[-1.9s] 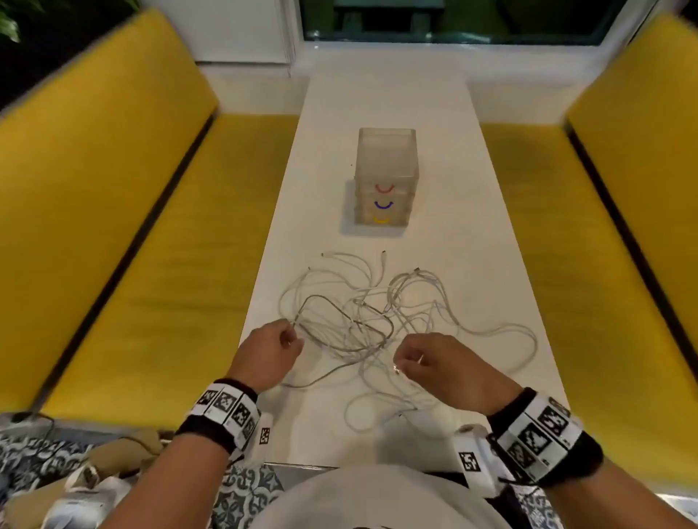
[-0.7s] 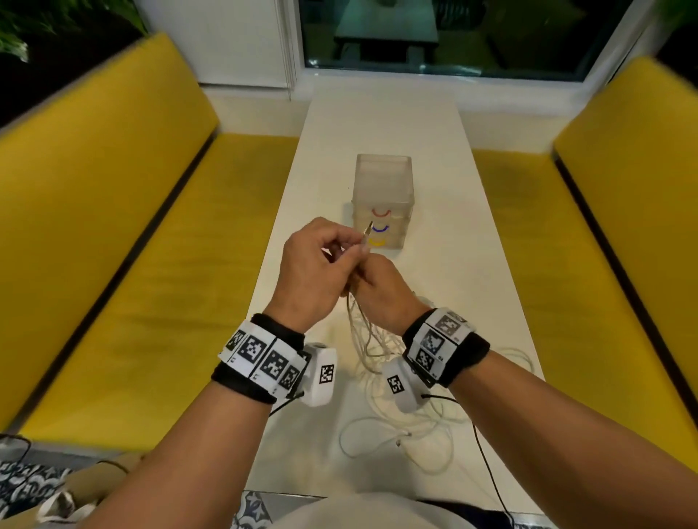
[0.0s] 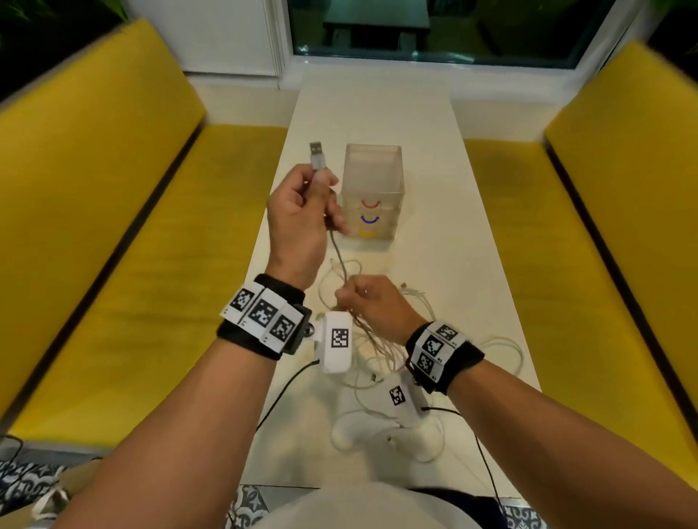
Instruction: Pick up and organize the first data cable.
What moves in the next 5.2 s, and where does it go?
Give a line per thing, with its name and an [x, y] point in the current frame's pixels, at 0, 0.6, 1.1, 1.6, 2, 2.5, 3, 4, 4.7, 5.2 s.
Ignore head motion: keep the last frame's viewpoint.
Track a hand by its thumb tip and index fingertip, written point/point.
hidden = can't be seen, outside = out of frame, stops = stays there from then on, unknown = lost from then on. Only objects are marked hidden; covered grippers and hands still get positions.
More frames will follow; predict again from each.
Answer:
grey braided USB cable: [342, 270] [375, 278] [366, 270] [355, 269] [401, 254] [374, 276] [372, 288] [378, 272] [376, 276] [384, 272]
left hand: [321, 174]/[333, 185] [371, 233]/[345, 246] [356, 235]/[350, 244] [322, 186]/[320, 189] [371, 245]/[350, 241] [374, 262]/[368, 273] [367, 262]/[356, 276] [372, 249]/[367, 259] [368, 227]/[367, 234] [375, 217]/[375, 227]
right hand: [338, 291]/[345, 306] [370, 257]/[362, 272] [367, 267]/[364, 281] [382, 331]/[375, 348] [381, 295]/[379, 298] [351, 311]/[364, 304] [370, 315]/[381, 323] [383, 287]/[388, 295] [381, 305]/[390, 311] [383, 314]/[389, 324]

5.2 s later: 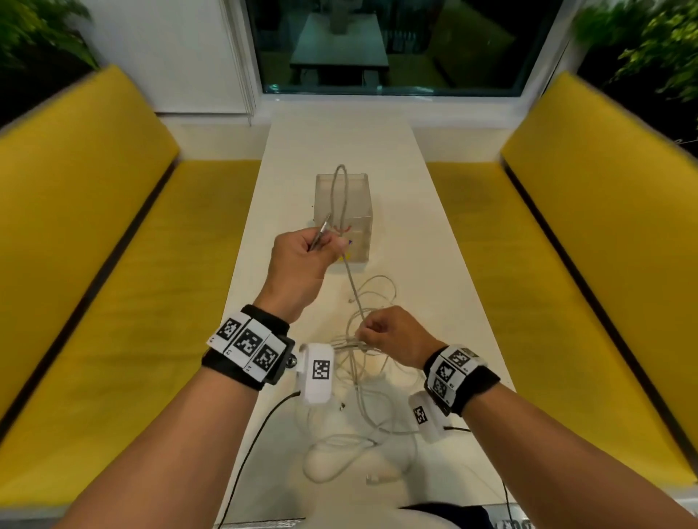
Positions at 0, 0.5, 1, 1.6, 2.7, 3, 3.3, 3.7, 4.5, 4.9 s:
grey braided USB cable: [356, 292] [358, 282] [371, 287] [376, 276] [364, 296] [367, 293] [361, 284] [354, 292] [370, 280] [352, 300]
left hand: [341, 242]/[342, 251] [328, 235]/[321, 241] [362, 318]/[357, 317] [347, 312]/[345, 312] [325, 307]/[326, 312] [337, 300]/[336, 306] [339, 295]/[340, 302] [315, 280]/[320, 285] [326, 294]/[328, 303] [313, 295]/[316, 303]
right hand: [359, 333]/[366, 342] [361, 327]/[368, 335] [369, 310]/[372, 324] [378, 299]/[380, 311] [414, 284]/[401, 287] [393, 294]/[378, 283] [357, 319]/[353, 315] [401, 292]/[399, 292] [402, 292]/[404, 286] [424, 293]/[407, 289]

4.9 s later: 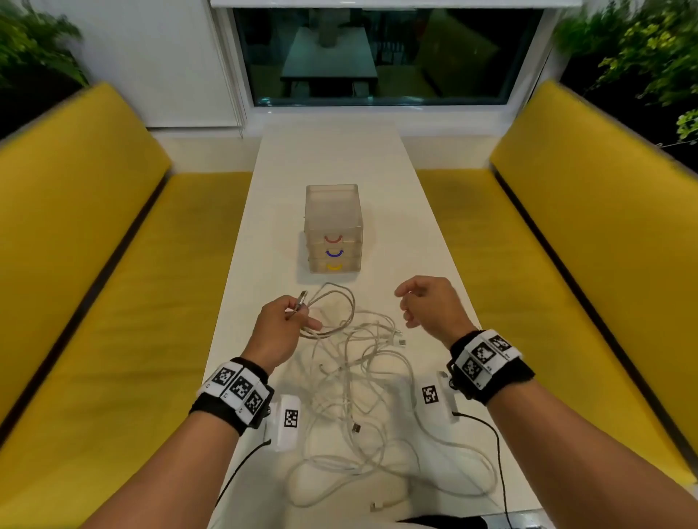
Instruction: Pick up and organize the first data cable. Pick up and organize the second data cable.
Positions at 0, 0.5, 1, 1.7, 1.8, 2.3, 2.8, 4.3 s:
grey braided USB cable: [344, 311] [346, 304] [344, 311] [353, 301] [355, 302] [325, 303] [352, 323] [348, 241]
left hand: [304, 307]/[307, 315] [318, 306]/[321, 313] [302, 304]/[308, 311] [314, 297]/[319, 305] [322, 289]/[332, 299] [310, 212]/[325, 247] [351, 281]/[330, 302] [341, 235]/[347, 242]
right hand: [414, 301]/[398, 299] [347, 346]/[345, 341] [386, 305]/[381, 308] [436, 316]/[412, 310] [424, 304]/[398, 293] [321, 316]/[312, 314] [334, 297]/[344, 309] [358, 199]/[346, 191]

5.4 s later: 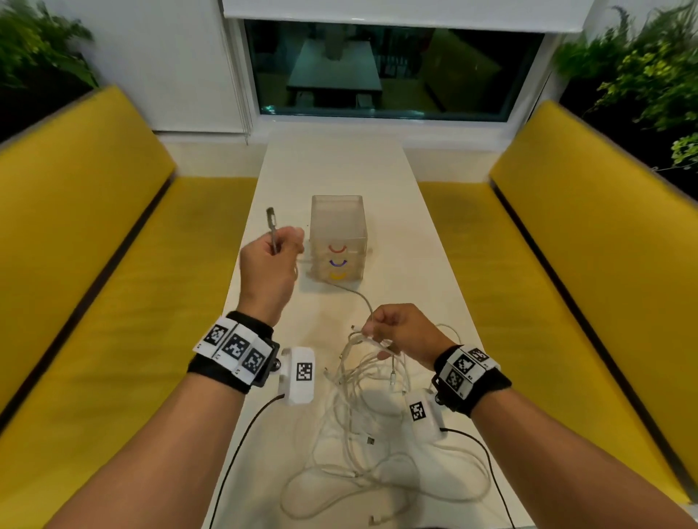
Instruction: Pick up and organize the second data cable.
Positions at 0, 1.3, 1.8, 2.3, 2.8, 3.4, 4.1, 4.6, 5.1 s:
grey braided USB cable: [351, 290] [327, 300] [349, 283] [323, 320] [319, 312] [323, 319] [342, 325] [321, 338] [340, 350]
white data cable: hidden hidden hidden [392, 338] [383, 325] [389, 297] [368, 308] [365, 296] [388, 301]
left hand: [296, 233]/[300, 237] [296, 238]/[303, 260] [278, 254]/[301, 263] [299, 265]/[313, 260] [295, 263]/[309, 255] [314, 270]/[327, 270] [352, 258]/[361, 257] [268, 191]/[280, 199] [349, 239]/[336, 268]
right hand: [367, 329]/[370, 333] [371, 337]/[363, 348] [432, 259]/[424, 263] [394, 300]/[387, 304] [389, 326]/[391, 332] [380, 281]/[384, 281] [348, 280]/[357, 280] [369, 312]/[387, 325] [376, 250]/[359, 248]

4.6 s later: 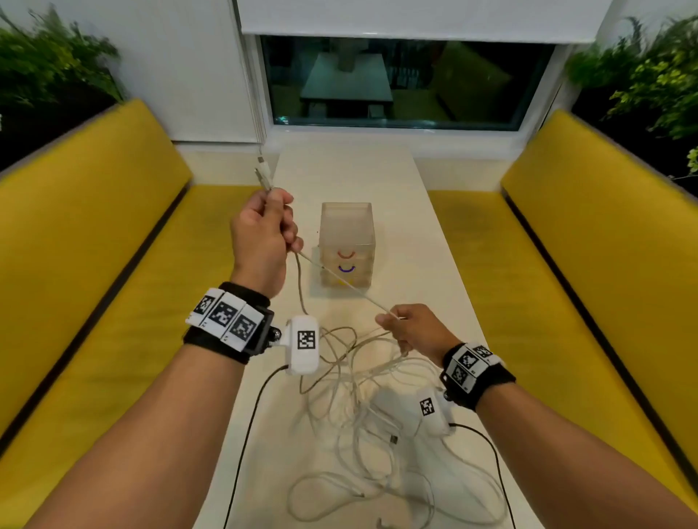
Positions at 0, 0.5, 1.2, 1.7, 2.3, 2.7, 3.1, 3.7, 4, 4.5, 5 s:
grey braided USB cable: [327, 340] [345, 352] [334, 339] [319, 335] [329, 352] [312, 339] [326, 338] [326, 326] [321, 320] [322, 321] [325, 315]
white data cable: [371, 300] [393, 304] [360, 273] [379, 265] [342, 291] [353, 287] [373, 259] [366, 276] [362, 274] [359, 281] [339, 285]
white data cable: hidden hidden hidden hidden hidden hidden hidden [367, 396] [361, 390] [371, 371] [379, 338]
left hand: [279, 197]/[290, 205] [356, 243]/[343, 272] [294, 214]/[301, 215] [290, 234]/[283, 255] [312, 252]/[319, 267] [260, 234]/[277, 248] [281, 255]/[287, 260] [284, 258]/[289, 268] [284, 259]/[289, 270] [283, 263]/[286, 273] [288, 267]/[298, 268]
right hand: [375, 316]/[393, 330] [382, 255]/[366, 253] [376, 290]/[388, 292] [401, 292]/[393, 300] [349, 300]/[352, 313] [392, 300]/[385, 310] [415, 265]/[411, 264] [355, 362]/[353, 372] [350, 358]/[357, 360] [358, 345]/[365, 353] [361, 301]/[355, 303]

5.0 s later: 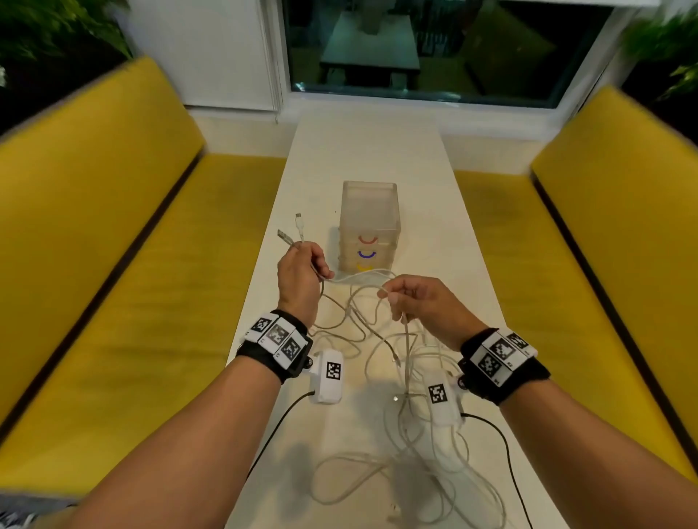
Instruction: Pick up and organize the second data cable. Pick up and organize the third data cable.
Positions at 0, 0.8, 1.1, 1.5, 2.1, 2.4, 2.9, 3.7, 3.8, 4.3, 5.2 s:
grey braided USB cable: [347, 309] [368, 348] [368, 337] [348, 356] [366, 370] [351, 351] [362, 358] [351, 356] [351, 356] [355, 339] [354, 351]
white data cable: [365, 278] [369, 323] [381, 294] [379, 296] [364, 309] [395, 285] [375, 344] [395, 303] [390, 298] [365, 305] [377, 311]
white data cable: [406, 338] [401, 363] [403, 362] [403, 354] [396, 346] [374, 329] [380, 344] [380, 330] [391, 316] [393, 308] [436, 240]
left hand: [309, 253]/[320, 256] [356, 255]/[367, 274] [310, 230]/[326, 252] [312, 219]/[308, 239] [329, 224]/[342, 242] [287, 219]/[299, 233] [366, 265]/[365, 295] [340, 214]/[335, 247] [351, 236]/[341, 265] [357, 239]/[362, 258] [317, 224]/[332, 245]
right hand: [388, 296]/[381, 298] [368, 299]/[358, 308] [378, 301]/[384, 321] [392, 311]/[383, 318] [375, 294]/[372, 310] [376, 326]/[378, 349] [366, 298]/[358, 300] [382, 336]/[374, 344] [391, 320]/[381, 327] [380, 300]/[370, 311] [398, 289]/[404, 284]

